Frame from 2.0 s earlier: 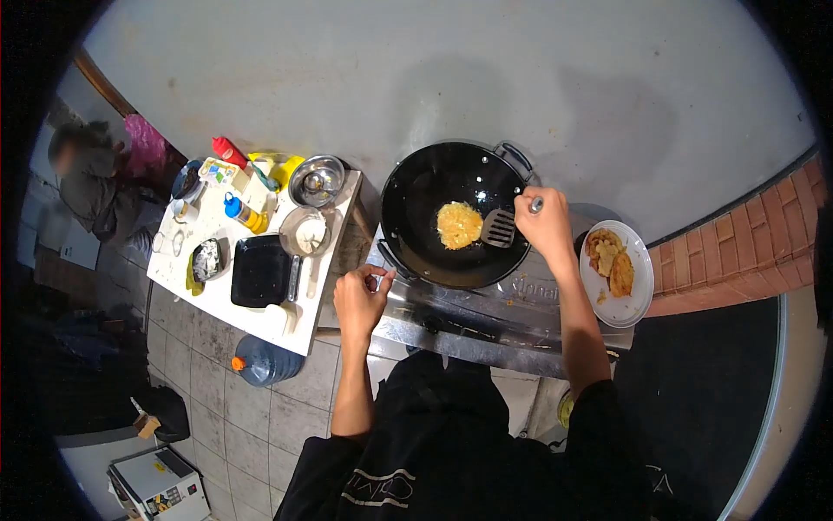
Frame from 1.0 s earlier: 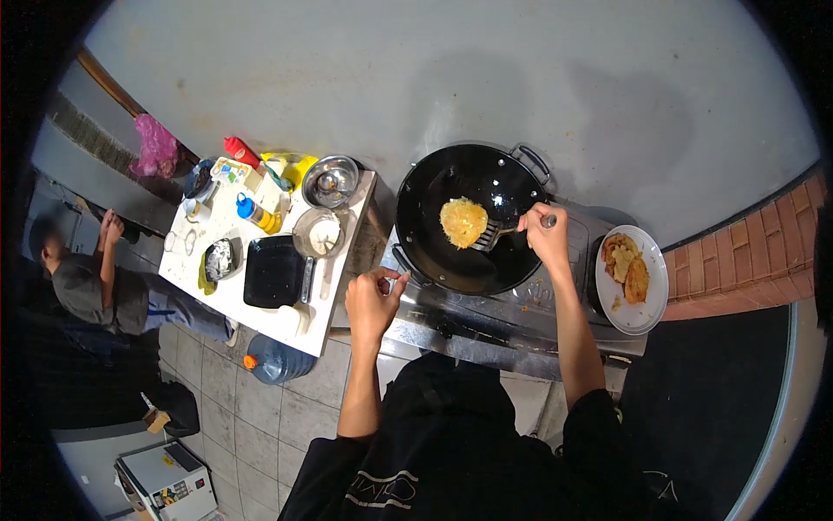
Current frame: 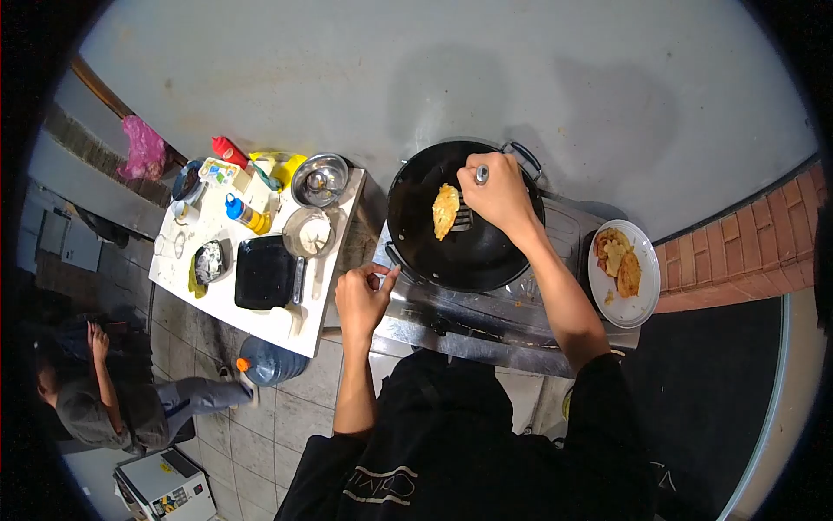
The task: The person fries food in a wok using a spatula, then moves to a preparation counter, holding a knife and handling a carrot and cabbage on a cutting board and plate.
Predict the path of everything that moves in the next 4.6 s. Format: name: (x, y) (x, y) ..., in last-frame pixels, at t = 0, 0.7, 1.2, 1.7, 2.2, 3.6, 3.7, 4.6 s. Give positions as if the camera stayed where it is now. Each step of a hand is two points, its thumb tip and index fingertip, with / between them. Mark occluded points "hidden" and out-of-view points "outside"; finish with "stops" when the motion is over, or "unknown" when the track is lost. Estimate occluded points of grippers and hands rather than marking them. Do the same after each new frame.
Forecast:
slotted metal spatula: (469, 201) (514, 227) (558, 248) (548, 265) (555, 273) hidden hidden hidden
golden round fritter: (445, 211) (465, 222) (465, 222) (465, 222) (465, 222) hidden hidden hidden
left hand: (396, 271)/(383, 275) (436, 259)/(424, 262) (566, 293)/(557, 292) (640, 335)/(634, 329) (653, 349)/(646, 347) (639, 495)/(630, 492) (638, 497)/(629, 494) (642, 509)/(636, 504)
right hand: (467, 170)/(477, 181) (548, 227)/(537, 232) (554, 292)/(548, 274) (533, 286)/(550, 266) (599, 326)/(606, 317) outside/(619, 512) outside/(617, 516) outside

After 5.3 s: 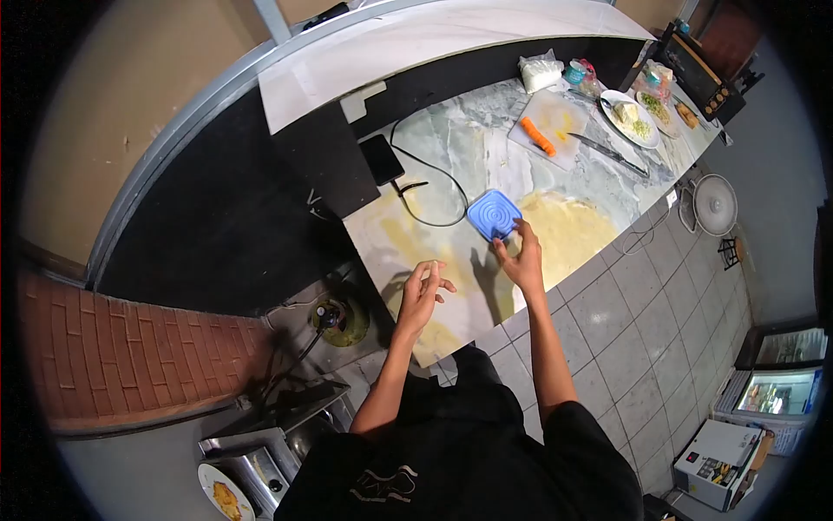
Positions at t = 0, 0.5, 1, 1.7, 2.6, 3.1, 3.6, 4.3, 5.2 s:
blue square lidded container: (493, 215) (489, 228) (488, 241) stops
large steel kitchen knife: (609, 154) (609, 154) (609, 154) (609, 154) (609, 154) (609, 154) (603, 158) (608, 148) (596, 171)
white plastic cutting board: (549, 129) (549, 129) (549, 129) (549, 129) (549, 129) (549, 129) (556, 125) (563, 141) (564, 151)
peeled orange carrot: (536, 135) (536, 135) (536, 135) (536, 135) (536, 135) (536, 135) (533, 130) (536, 150) (533, 158)
left hand: (440, 267)/(444, 271) (452, 249)/(447, 232) (456, 220)/(443, 210) (480, 247)/(508, 268) (542, 195)/(555, 212) (596, 159)/(589, 161) (563, 149)/(530, 120) (561, 179)/(531, 131) unknown
right hand: (500, 240)/(519, 219) (490, 254)/(511, 210) (503, 241)/(515, 218) (485, 288)/(459, 279) (564, 234)/(556, 208) (620, 166)/(621, 153) (626, 175)/(628, 166) (629, 169)/(631, 166) (614, 191)/(612, 195)

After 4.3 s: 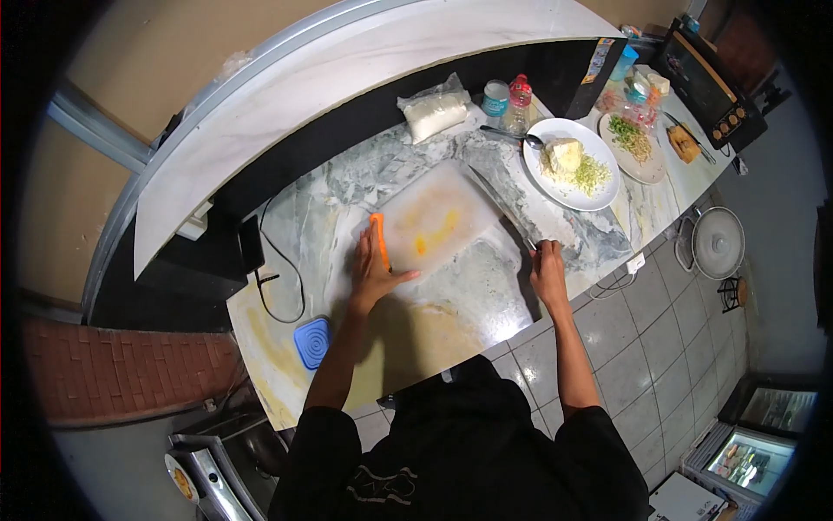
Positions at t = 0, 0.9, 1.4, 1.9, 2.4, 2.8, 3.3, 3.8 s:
large steel kitchen knife: (510, 219) (482, 256) (529, 254) (521, 246) (497, 233) (494, 229) (488, 216) (483, 230)
white plastic cutting board: (431, 219) (428, 234) (427, 243) (423, 245) (423, 242) (415, 237) (408, 233) (408, 230)
peeled orange carrot: (380, 241) (376, 252) (374, 259) (379, 252) (383, 250) (377, 243) (370, 237) (371, 238)
right hand: (534, 254)/(539, 248) (497, 289)/(498, 291) (532, 284)/(532, 289) (528, 271)/(530, 278) (515, 261)/(524, 262) (513, 257)/(522, 255) (510, 242)/(518, 234) (510, 274)/(513, 256)

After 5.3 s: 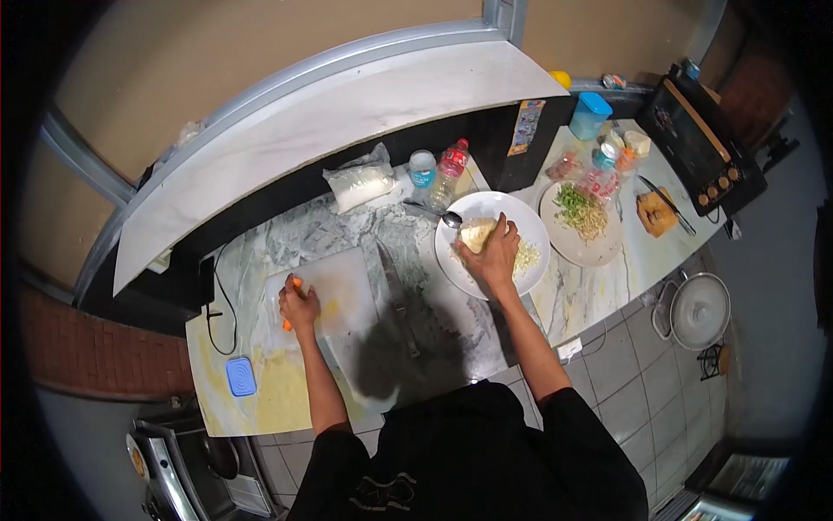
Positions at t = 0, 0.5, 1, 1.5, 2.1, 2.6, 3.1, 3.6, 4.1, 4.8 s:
pale cabbage wedge: (478, 234) (498, 233) (538, 239) (530, 252) (488, 261) (461, 264) (475, 256) (472, 255) (469, 255) (443, 247)
white plate with shredded cabbage: (492, 245) (492, 245) (492, 245) (490, 247) (452, 253) (430, 252) stops
metal spoon: (435, 212) (435, 212) (435, 212) (435, 212) (406, 210) (388, 216) (390, 218) (401, 211) (412, 220) (411, 219)
left hand: (312, 289)/(290, 276) (308, 296)/(294, 275) (356, 273)/(341, 253) (445, 259)/(430, 236) (404, 263)/(395, 236) (376, 260)/(371, 238) (382, 241)/(389, 221) (393, 228)/(405, 210) (411, 226)/(417, 219) (305, 289)/(297, 277)
right hand: (463, 245)/(504, 216) (499, 227)/(511, 219) (555, 234)/(549, 223) (544, 250)/(542, 232) (501, 260)/(504, 243) (471, 261)/(474, 247) (492, 253)/(488, 237) (487, 249)/(485, 234) (482, 249)/(482, 237) (443, 245)/(456, 224)

